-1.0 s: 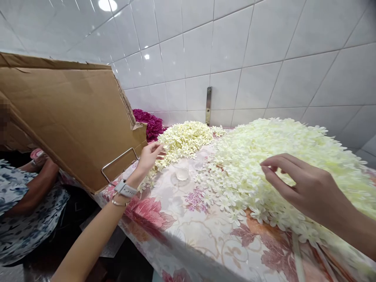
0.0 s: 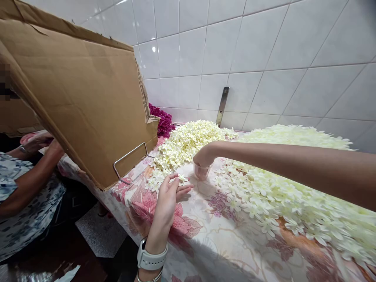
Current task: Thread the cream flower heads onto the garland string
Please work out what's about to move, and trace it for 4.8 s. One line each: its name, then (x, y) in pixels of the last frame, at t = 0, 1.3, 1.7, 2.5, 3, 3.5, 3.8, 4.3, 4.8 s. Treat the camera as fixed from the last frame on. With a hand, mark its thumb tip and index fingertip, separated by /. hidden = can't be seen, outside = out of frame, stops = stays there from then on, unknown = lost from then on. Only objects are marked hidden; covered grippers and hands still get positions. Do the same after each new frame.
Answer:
cream flower head: hidden hidden hidden hidden (259, 215) (265, 210) (255, 208) (256, 212) (264, 205)
left hand: (181, 176)/(179, 176) (263, 218)/(266, 219) (216, 196)/(212, 194) (216, 194)/(208, 195) (255, 209)/(256, 223) (255, 208)/(256, 216) (259, 213)/(256, 217) (261, 213)/(259, 219) (257, 210)/(261, 221)

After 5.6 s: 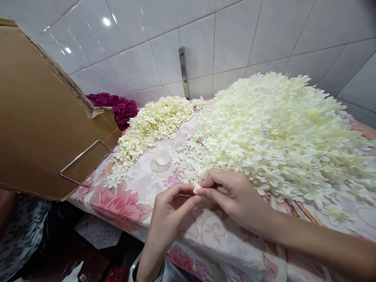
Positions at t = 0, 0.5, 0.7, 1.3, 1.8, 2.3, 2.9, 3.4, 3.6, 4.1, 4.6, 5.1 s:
cream flower head: (197, 189) (194, 187) (193, 186) (192, 185) (192, 182) (194, 185) (192, 183) (194, 186) (194, 185) (192, 188) (191, 188) (194, 187)
left hand: (200, 195)/(199, 193) (195, 190)/(196, 193) (191, 187)/(192, 193) (190, 186)/(191, 192) (187, 185)/(189, 188) (190, 185)/(190, 188) (190, 185)/(190, 188) (196, 191)/(196, 192) (194, 190)/(194, 192) (189, 190)/(187, 194) (188, 192)/(186, 193) (189, 189)/(187, 193)
right hand: (201, 186)/(205, 196) (200, 183)/(200, 191) (201, 181)/(198, 187) (197, 187)/(196, 186) (198, 181)/(201, 171) (200, 179)/(209, 170) (202, 187)/(193, 182) (202, 185)/(204, 181) (201, 185)/(203, 180) (201, 183)/(202, 175) (197, 195)/(198, 182) (209, 176)/(207, 181)

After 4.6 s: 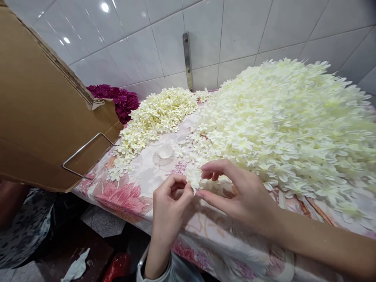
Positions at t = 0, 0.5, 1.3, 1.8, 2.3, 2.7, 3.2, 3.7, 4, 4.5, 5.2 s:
cream flower head: (194, 182) (198, 181) (197, 180) (198, 181) (198, 177) (201, 179) (201, 177) (202, 179) (201, 180) (198, 180) (197, 179)
left hand: (191, 186)/(189, 187) (192, 183)/(190, 187) (193, 181)/(190, 185) (201, 186)/(198, 183) (194, 180)/(193, 183) (197, 185)/(200, 188) (194, 185)/(199, 187) (195, 188)/(201, 189) (193, 185)/(198, 186) (190, 180)/(191, 181) (192, 181)/(193, 183)
right hand: (201, 189)/(202, 176) (214, 170)/(212, 174) (214, 171)/(205, 168) (207, 181)/(203, 183) (206, 171)/(208, 167) (205, 173)/(203, 173) (207, 167)/(207, 164) (205, 175)/(203, 170) (207, 167)/(215, 160) (215, 162)/(213, 155) (216, 166)/(211, 160)

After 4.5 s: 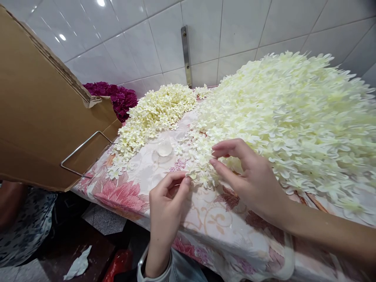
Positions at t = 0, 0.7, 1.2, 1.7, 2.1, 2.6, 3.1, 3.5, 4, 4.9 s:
left hand: (189, 178)/(191, 178) (191, 179)/(192, 180) (191, 178)/(191, 179) (200, 185)/(199, 184) (200, 184)/(198, 182) (193, 178)/(194, 183) (195, 180)/(196, 185) (197, 183)/(199, 183) (199, 185)/(204, 182) (198, 182)/(199, 183)
right hand: (215, 159)/(213, 152) (215, 163)/(210, 156) (209, 174)/(199, 166) (207, 178)/(206, 175) (205, 176)/(208, 168) (209, 181)/(204, 177) (206, 182)/(200, 179) (209, 176)/(208, 174) (203, 176)/(206, 168) (206, 178)/(202, 170)

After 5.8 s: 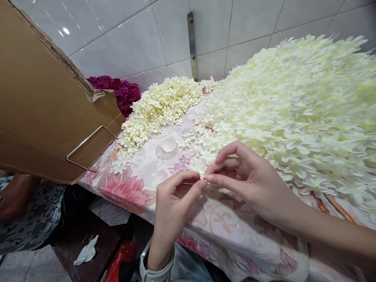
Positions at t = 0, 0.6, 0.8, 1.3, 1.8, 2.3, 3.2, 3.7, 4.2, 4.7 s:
cream flower head: (203, 177) (202, 172) (204, 174) (203, 176) (204, 172) (203, 178) (200, 170) (208, 178) (204, 176) (204, 177)
left hand: (206, 181)/(204, 181) (197, 175)/(199, 175) (199, 177)/(203, 174) (201, 177)/(202, 175) (197, 176)/(194, 175) (207, 183)/(205, 186) (199, 176)/(205, 176) (206, 180)/(209, 177) (204, 180)/(205, 178) (205, 181)/(207, 180)
right hand: (208, 176)/(219, 166) (216, 174)/(210, 178) (210, 180)/(204, 181) (207, 174)/(211, 165) (210, 169)/(217, 164) (206, 182)/(213, 177) (213, 173)/(202, 177) (208, 177)/(213, 183) (204, 177)/(207, 185) (205, 179)/(207, 185)

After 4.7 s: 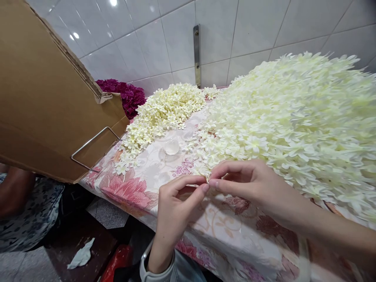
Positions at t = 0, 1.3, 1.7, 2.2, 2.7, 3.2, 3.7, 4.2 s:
cream flower head: (207, 180) (211, 184) (213, 186) (211, 185) (207, 180) (210, 177) (209, 183) (208, 180)
left hand: (208, 184)/(210, 183) (212, 188)/(214, 187) (212, 190)/(215, 189) (208, 188)/(212, 190) (206, 183)/(206, 176) (210, 185)/(211, 181) (212, 188)/(212, 189) (199, 180)/(200, 186)
right hand: (209, 182)/(211, 188) (211, 189)/(216, 195) (217, 193)/(220, 196) (213, 190)/(217, 196) (214, 178)/(211, 182) (212, 176)/(216, 184) (210, 184)/(212, 190) (215, 171)/(216, 181)

